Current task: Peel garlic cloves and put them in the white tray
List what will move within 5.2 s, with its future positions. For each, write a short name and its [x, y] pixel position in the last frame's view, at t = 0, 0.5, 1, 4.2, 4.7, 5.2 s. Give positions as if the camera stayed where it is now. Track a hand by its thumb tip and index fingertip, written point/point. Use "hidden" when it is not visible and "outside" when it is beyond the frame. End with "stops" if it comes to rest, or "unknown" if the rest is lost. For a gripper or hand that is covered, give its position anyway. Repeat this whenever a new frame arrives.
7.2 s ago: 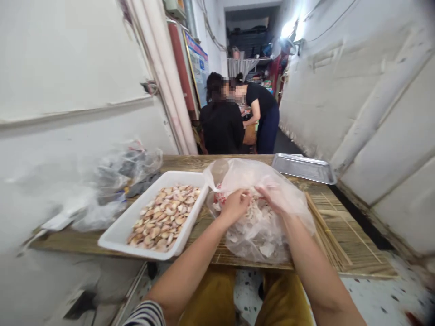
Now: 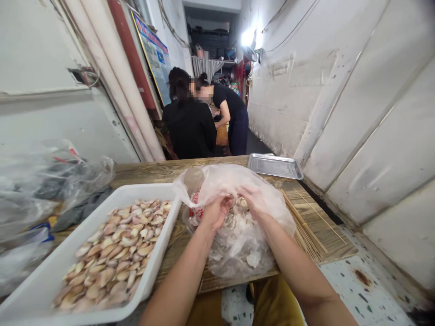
left hand: [228, 193]/[226, 192] [231, 196]/[232, 199] [233, 195]/[234, 208] [232, 194]/[236, 207] [230, 197]/[232, 196] [229, 195]/[230, 199]

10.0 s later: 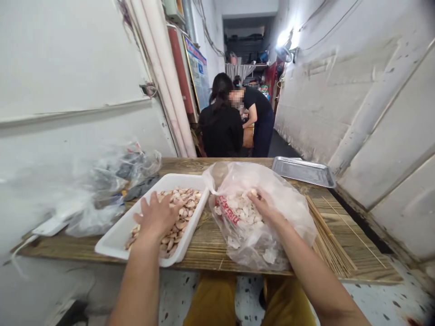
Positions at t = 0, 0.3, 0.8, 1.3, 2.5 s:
left hand: [179, 199]/[174, 196] [244, 199]/[242, 210] [254, 190]/[257, 204] [250, 189]/[252, 195] [250, 192]/[251, 197]

